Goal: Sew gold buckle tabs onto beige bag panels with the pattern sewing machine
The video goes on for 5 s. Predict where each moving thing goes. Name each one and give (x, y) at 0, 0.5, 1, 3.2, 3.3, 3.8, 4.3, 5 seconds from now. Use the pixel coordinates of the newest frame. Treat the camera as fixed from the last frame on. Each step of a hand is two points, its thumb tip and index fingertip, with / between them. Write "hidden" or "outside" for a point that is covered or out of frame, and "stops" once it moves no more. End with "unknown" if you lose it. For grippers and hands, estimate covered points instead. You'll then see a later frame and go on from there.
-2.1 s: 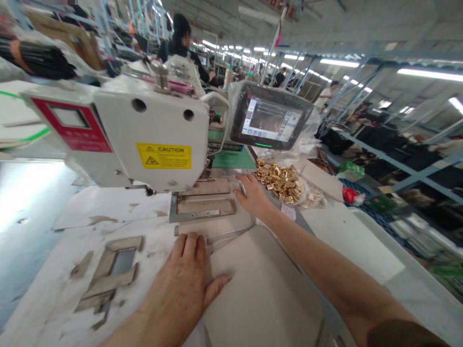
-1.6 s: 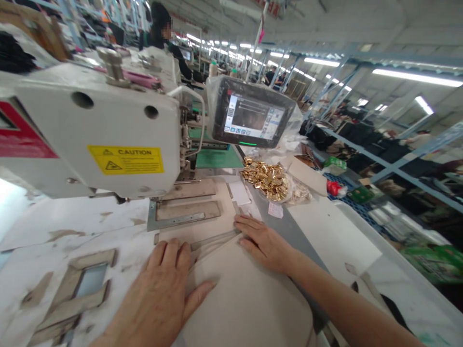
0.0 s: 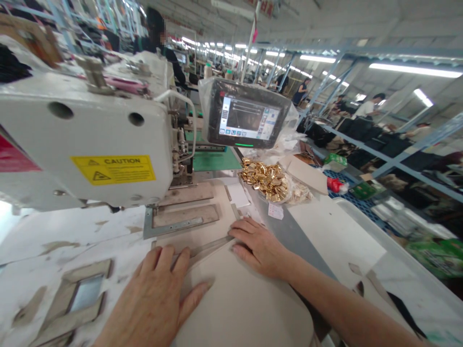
narrow beige strap tab: hidden hidden hidden (45, 232) (144, 226) (200, 215) (202, 207) (200, 206)
gold metal buckle: hidden hidden hidden (212, 214) (207, 216) (205, 217) (214, 204) (213, 203)
left hand: (204, 277)/(194, 258) (206, 281)/(192, 261) (204, 281)/(194, 259) (23, 241)/(42, 231) (124, 241)/(132, 234) (194, 217)/(200, 213) (201, 228)/(195, 207) (204, 227)/(197, 205)
right hand: (234, 248)/(228, 239) (236, 254)/(230, 243) (222, 210)/(220, 195) (211, 208)/(213, 210) (205, 213)/(206, 212) (211, 221)/(198, 208) (205, 207)/(219, 207) (209, 204)/(218, 205)

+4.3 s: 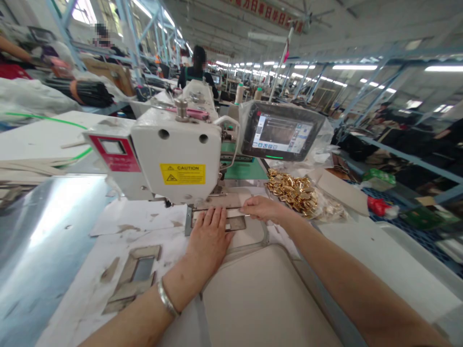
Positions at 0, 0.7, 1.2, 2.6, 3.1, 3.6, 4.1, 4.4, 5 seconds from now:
narrow beige strap tab: (231, 212) (230, 211) (227, 211) (227, 211) (219, 213) (222, 212) (223, 212) (209, 212) (178, 215)
gold metal buckle: (243, 210) (241, 210) (244, 210) (244, 211) (243, 210) (244, 211) (244, 211) (231, 211) (203, 214)
left hand: (230, 231)/(225, 211) (233, 230)/(226, 209) (228, 230)/(218, 209) (229, 230)/(220, 210) (238, 229)/(240, 214) (215, 232)/(206, 215) (217, 230)/(206, 225) (204, 232)/(190, 226) (171, 236)/(153, 234)
right hand: (235, 212)/(247, 214) (237, 210)/(246, 211) (237, 209)/(246, 212) (240, 208)/(246, 207) (241, 210)/(245, 211) (242, 210)/(246, 213) (243, 211)/(249, 213) (232, 212)/(237, 214) (202, 215)/(206, 217)

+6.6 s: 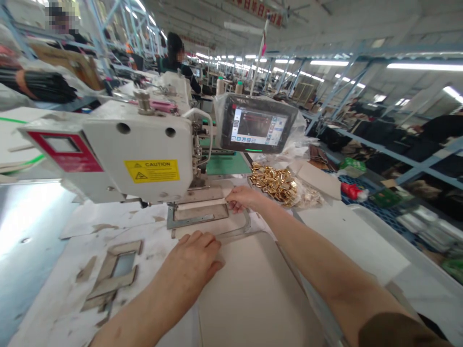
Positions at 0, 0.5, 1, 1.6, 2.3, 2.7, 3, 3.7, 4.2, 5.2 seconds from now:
beige bag panel: (212, 224) (222, 216) (396, 286) hidden hidden hidden hidden hidden hidden hidden
beige bag panel: (250, 291) (257, 298) (255, 311) (273, 249) (215, 228) stops
narrow beige strap tab: (203, 203) (213, 203) (385, 289) hidden hidden hidden hidden hidden hidden hidden
gold metal buckle: (228, 201) (245, 192) (411, 277) hidden hidden hidden hidden hidden hidden hidden
left hand: (216, 261)/(217, 256) (213, 267)/(222, 270) (215, 267)/(227, 275) (241, 293)/(240, 267) (232, 277)/(222, 257) (221, 271)/(204, 246) (218, 268)/(202, 247) (219, 267)/(212, 240) (220, 265)/(210, 246) (214, 267)/(211, 249)
right hand: (227, 202)/(229, 202) (245, 195)/(245, 197) (371, 245)/(370, 223) (284, 226)/(282, 224) (232, 196)/(231, 196) (226, 197)/(226, 195) (230, 194)/(232, 187) (246, 248)/(240, 225) (247, 255)/(241, 231) (232, 202)/(232, 190)

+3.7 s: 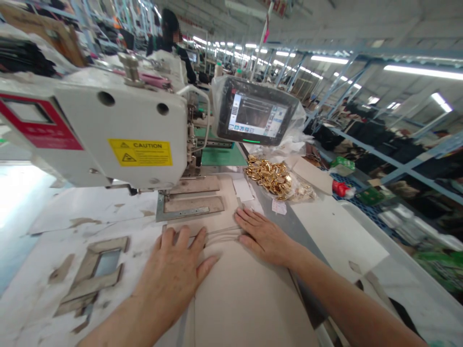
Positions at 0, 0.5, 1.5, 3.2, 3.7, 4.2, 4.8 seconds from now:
narrow beige strap tab: hidden hidden hidden hidden hidden (125, 221) (205, 198)
left hand: (211, 257)/(205, 230) (212, 255)/(203, 236) (207, 257)/(203, 239) unknown
right hand: (239, 238)/(234, 216) (240, 245)/(234, 222) (226, 194)/(227, 182) unknown

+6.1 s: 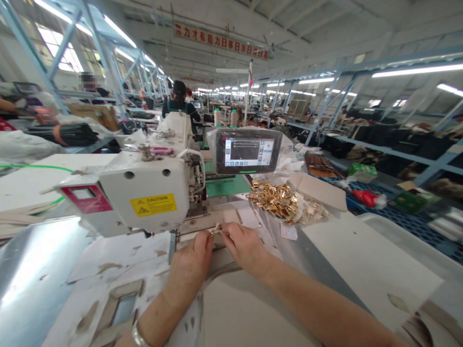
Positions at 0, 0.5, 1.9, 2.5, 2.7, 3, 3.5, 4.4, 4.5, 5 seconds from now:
narrow beige strap tab: (213, 230) (211, 232) (213, 230) (209, 231) (208, 232) (207, 232) (212, 230) (211, 230) (212, 231) (202, 235)
gold metal buckle: (218, 227) (218, 230) (225, 224) (228, 222) (225, 227) (225, 227) (227, 221) (228, 226) stops
left hand: (209, 239)/(208, 239) (209, 241)/(211, 227) (214, 248)/(206, 228) (210, 251)/(199, 233) (209, 251)/(200, 234) (209, 250)/(207, 232) (212, 250)/(209, 236) (213, 249)/(209, 236) (213, 249)/(209, 237) (224, 247)/(226, 231)
right hand: (224, 234)/(221, 238) (221, 240)/(213, 225) (221, 224)/(225, 230) (223, 226)/(229, 226) (223, 227)/(229, 230) (222, 228)/(229, 229) (223, 223)/(228, 224) (224, 225)/(229, 224) (224, 225)/(229, 224) (225, 226)/(229, 227)

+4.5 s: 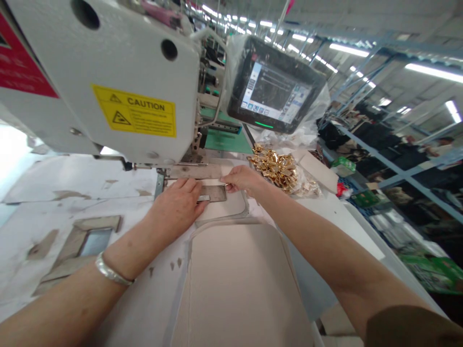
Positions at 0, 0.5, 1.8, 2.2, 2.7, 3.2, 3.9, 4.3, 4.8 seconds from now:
beige bag panel: (214, 206) (214, 206) (214, 206) (214, 206) (214, 206) (214, 206) (206, 198) (208, 199) (337, 219)
beige bag panel: (245, 283) (245, 283) (245, 283) (245, 283) (245, 283) (245, 283) (245, 283) (252, 282) (249, 293)
narrow beige strap tab: (206, 182) (194, 184) (190, 183) (166, 182) (137, 178) (174, 178) (198, 178) (198, 178) (325, 215)
gold metal buckle: (225, 182) (226, 184) (218, 184) (198, 184) (175, 179) (205, 178) (225, 179) (226, 181) (370, 228)
left hand: (206, 201)/(203, 188) (218, 200)/(222, 185) (177, 203)/(165, 194) (150, 205)/(133, 199) (121, 202)/(104, 195) (153, 202)/(146, 186) (209, 231)/(207, 223) (215, 238)/(222, 241) (221, 240)/(237, 232)
right hand: (220, 180)/(227, 180) (221, 181)/(226, 183) (216, 183)/(219, 185) (196, 184)/(199, 185) (173, 181)/(177, 183) (203, 179)/(206, 180) (223, 179)/(225, 179) (224, 181)/(227, 182) (360, 218)/(373, 232)

